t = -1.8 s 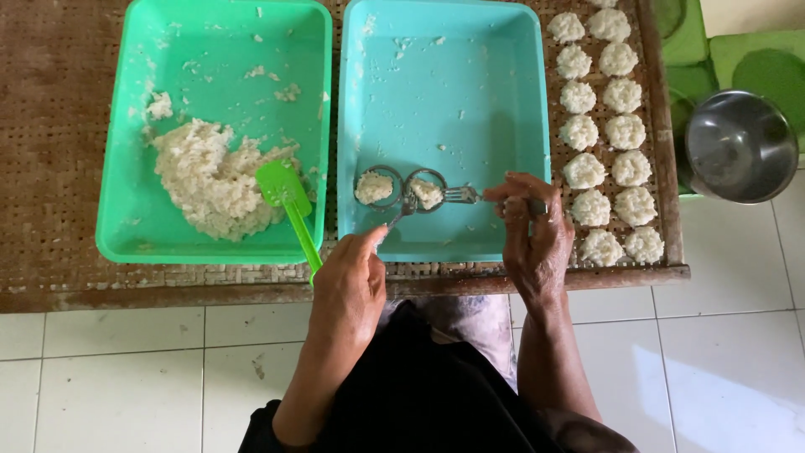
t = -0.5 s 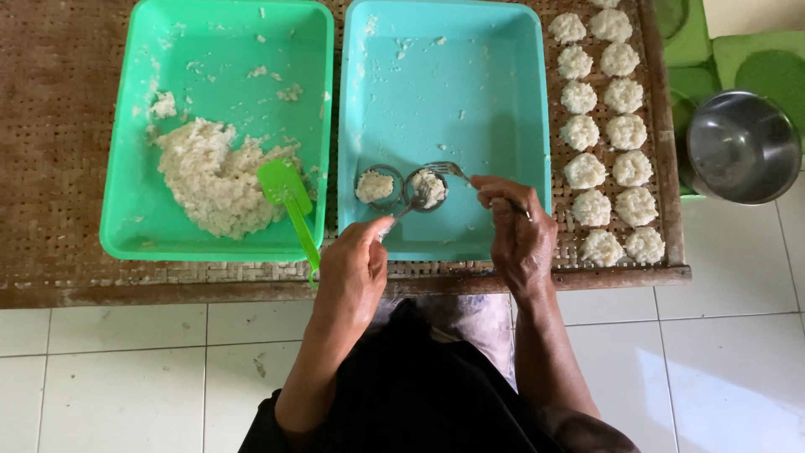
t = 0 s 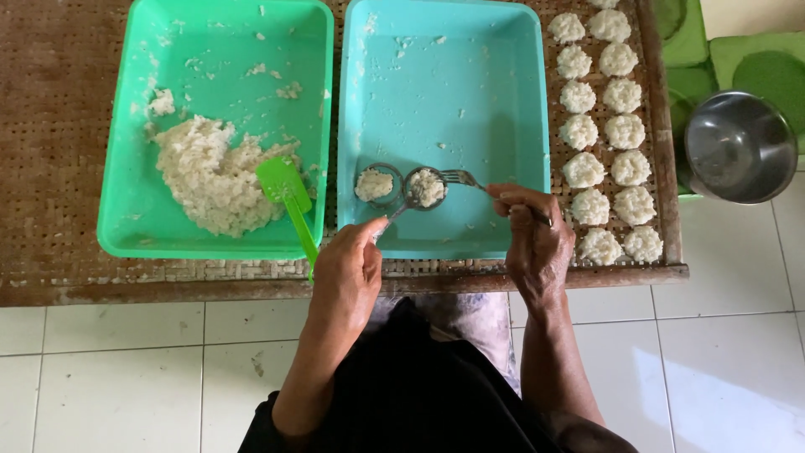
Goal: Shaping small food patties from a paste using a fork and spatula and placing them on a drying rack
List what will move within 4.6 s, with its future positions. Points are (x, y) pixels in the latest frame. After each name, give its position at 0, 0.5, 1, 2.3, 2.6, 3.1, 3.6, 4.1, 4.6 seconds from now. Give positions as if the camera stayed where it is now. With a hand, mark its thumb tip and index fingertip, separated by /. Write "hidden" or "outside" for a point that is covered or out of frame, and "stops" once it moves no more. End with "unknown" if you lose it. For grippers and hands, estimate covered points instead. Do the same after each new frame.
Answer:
small metal fork: (386, 223) (386, 226) (369, 233) (385, 224) (382, 223) (345, 231) (342, 230) (347, 234) (379, 230)
large metal fork with patterned handle: (493, 194) (483, 201) (473, 206) (479, 195) (477, 198) (472, 200) (461, 204) (460, 189) (475, 196)
left hand: (369, 246)/(389, 222) (368, 247)/(389, 222) (347, 254)/(368, 228) (373, 241)/(388, 216) (365, 244)/(382, 217) (326, 251)/(345, 224) (325, 252)/(341, 225) (330, 254)/(348, 227) (362, 252)/(380, 226)
right hand: (520, 197)/(502, 198) (511, 202)/(495, 206) (505, 207)/(488, 211) (498, 200)/(484, 202) (500, 199)/(485, 201) (488, 196)/(490, 197) (490, 198)/(480, 197) (484, 182)/(473, 183) (501, 191)/(491, 194)

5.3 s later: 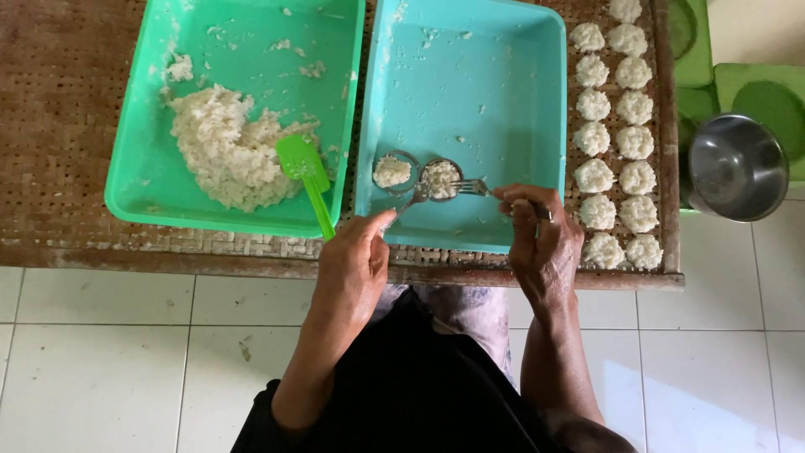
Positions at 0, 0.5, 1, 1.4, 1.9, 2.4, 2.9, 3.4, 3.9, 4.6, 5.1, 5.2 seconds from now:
small metal fork: (395, 215) (401, 219) (377, 213) (375, 212) (373, 213) (405, 220) (398, 216) (356, 200) (355, 211) stops
large metal fork with patterned handle: (501, 196) (501, 193) (486, 178) (496, 181) (484, 189) (507, 182) (508, 177) (499, 176) (458, 169) (445, 163) (443, 175) (440, 180)
left hand: (379, 238)/(396, 211) (382, 242)/(403, 217) (357, 235)/(379, 209) (355, 232)/(375, 207) (355, 233)/(374, 209) (390, 240)/(404, 210) (382, 242)/(400, 214) (338, 232)/(355, 200) (343, 235)/(356, 209) (346, 239)/(360, 212) stops
right hand: (522, 193)/(509, 198) (539, 188)/(521, 192) (517, 166)/(498, 172) (532, 163)/(513, 172) (512, 173)/(494, 180) (547, 173)/(528, 177) (549, 170)/(529, 174) (548, 172)/(522, 171) (481, 158)/(466, 163) (465, 157)/(454, 163) (470, 166)/(457, 172) (464, 170)/(451, 177)

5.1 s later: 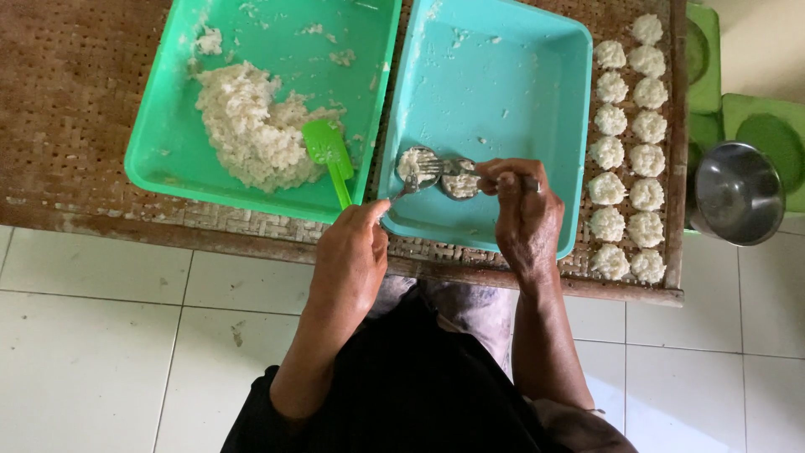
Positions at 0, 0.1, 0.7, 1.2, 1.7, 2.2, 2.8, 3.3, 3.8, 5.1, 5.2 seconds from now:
small metal fork: (387, 203) (388, 203) (374, 201) (366, 200) (362, 201) (360, 199) (355, 202) (357, 203) (362, 203) (393, 207) (394, 207)
large metal fork with patterned handle: (478, 174) (475, 178) (468, 168) (463, 176) (462, 173) (455, 168) (462, 173) (457, 167) (466, 161) (482, 170) (482, 171)
left hand: (374, 229)/(389, 203) (374, 229)/(388, 204) (356, 227)/(374, 201) (349, 228)/(364, 201) (344, 227)/(362, 199) (337, 227)/(359, 201) (335, 231)/(354, 204) (337, 231)/(357, 204) (342, 231)/(364, 205) (377, 229)/(393, 206) (377, 230)/(393, 205)
right hand: (507, 167)/(492, 172) (500, 171)/(485, 177) (496, 163)/(483, 169) (486, 167)/(472, 175) (493, 162)/(478, 170) (486, 156)/(470, 162) (482, 161)/(469, 168) (490, 156)/(474, 162) (496, 144)/(476, 151) (515, 158)/(495, 164) (512, 160)/(494, 163)

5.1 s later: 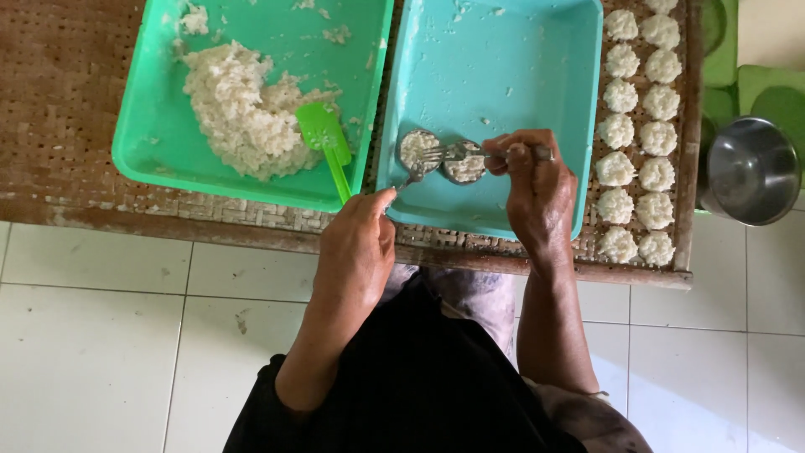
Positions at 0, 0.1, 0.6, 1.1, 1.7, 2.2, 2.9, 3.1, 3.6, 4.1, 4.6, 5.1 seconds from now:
small metal fork: (394, 193) (395, 192) (409, 191) (440, 194) (440, 186) (438, 186) (409, 178) (388, 176) (397, 181) (434, 188) (426, 185) (348, 177)
large metal fork with patterned handle: (487, 152) (487, 153) (527, 160) (535, 165) (552, 150) (545, 153) (539, 169) (529, 167) (537, 170) (549, 162) (543, 159) (380, 181)
left hand: (377, 215)/(394, 191) (378, 216)/(394, 190) (390, 217)/(409, 190) (421, 219)/(442, 194) (423, 211)/(440, 185) (421, 208)/(438, 183) (384, 208)/(405, 179) (362, 204)/(387, 178) (370, 206)/(394, 180) (414, 212)/(436, 187) (403, 210)/(424, 182) (350, 200)/(380, 193)
right hand: (522, 139)/(500, 145) (519, 141)/(499, 145) (570, 147)/(548, 154) (578, 147)/(554, 156) (598, 141)/(574, 144) (574, 147)/(555, 153) (577, 165)/(556, 170) (572, 162)/(550, 166) (579, 159)/(556, 165) (590, 155)/(570, 160) (579, 159)/(558, 157) (350, 253)/(322, 240)

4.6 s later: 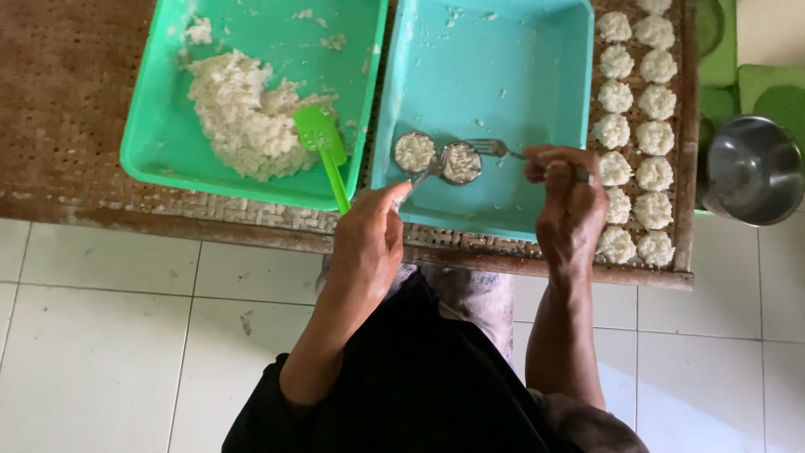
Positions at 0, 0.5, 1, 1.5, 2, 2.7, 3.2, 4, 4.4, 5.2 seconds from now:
green plastic spatula: (327, 159) (327, 159) (319, 149) (340, 139) (375, 75) (392, 99) (475, 151) (463, 158) (395, 89) (332, 97)
small metal fork: (411, 186) (334, 179) (187, 155) (166, 150) (154, 146) (166, 146) (196, 156) (202, 161) (178, 171) (172, 167)
large metal fork with patterned handle: (526, 159) (361, 181) (167, 188) (151, 193) (138, 192) (145, 192) (170, 203) (173, 210) (153, 215) (148, 209)
left hand: (390, 211)/(409, 183) (336, 201)/(366, 194) (181, 194)/(206, 190) (158, 196)/(189, 200) (145, 198)/(177, 198) (155, 197)/(189, 197) (182, 205)/(217, 211) (189, 216)/(221, 215) (165, 218)/(204, 220) (160, 218)/(193, 215)
right hand: (560, 158)/(541, 157) (336, 252)/(306, 238) (295, 203)/(255, 183) (331, 180)/(318, 147) (351, 64)/(344, 68) (375, 90)/(360, 82) (482, 157)/(468, 148) (484, 168)/(461, 161) (389, 95)/(363, 73) (330, 98)/(314, 79)

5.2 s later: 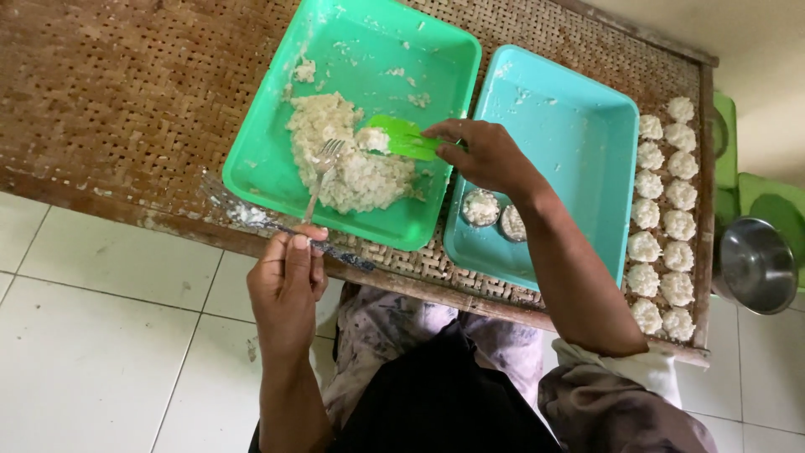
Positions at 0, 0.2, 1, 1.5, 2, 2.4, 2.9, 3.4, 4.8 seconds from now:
green plastic spatula: (430, 148) (485, 153) (576, 228) (585, 233) (533, 217) (396, 199) (403, 193) stops
small metal fork: (314, 194) (325, 190) (402, 193) (390, 194) (336, 194) (345, 191) (532, 203) (517, 226) (501, 225)
large metal fork with patterned handle: (286, 229) (294, 228) (366, 225) (354, 226) (301, 240) (304, 242) (486, 232) (605, 243) (603, 224)
left hand: (295, 239)/(322, 239) (303, 239)/(330, 240) (377, 237)/(398, 243) (367, 238)/(388, 246) (313, 246)/(339, 248) (322, 251)/(343, 252) (516, 244)/(528, 241) (491, 249)/(494, 202) (477, 247)/(496, 228)
right hand: (442, 151)/(428, 133) (498, 165)/(484, 143) (591, 232)/(581, 230) (603, 238)/(593, 235) (532, 234)/(541, 201) (398, 208)/(401, 187) (506, 272)/(503, 253) (639, 269)/(642, 265) (637, 229)/(625, 228)

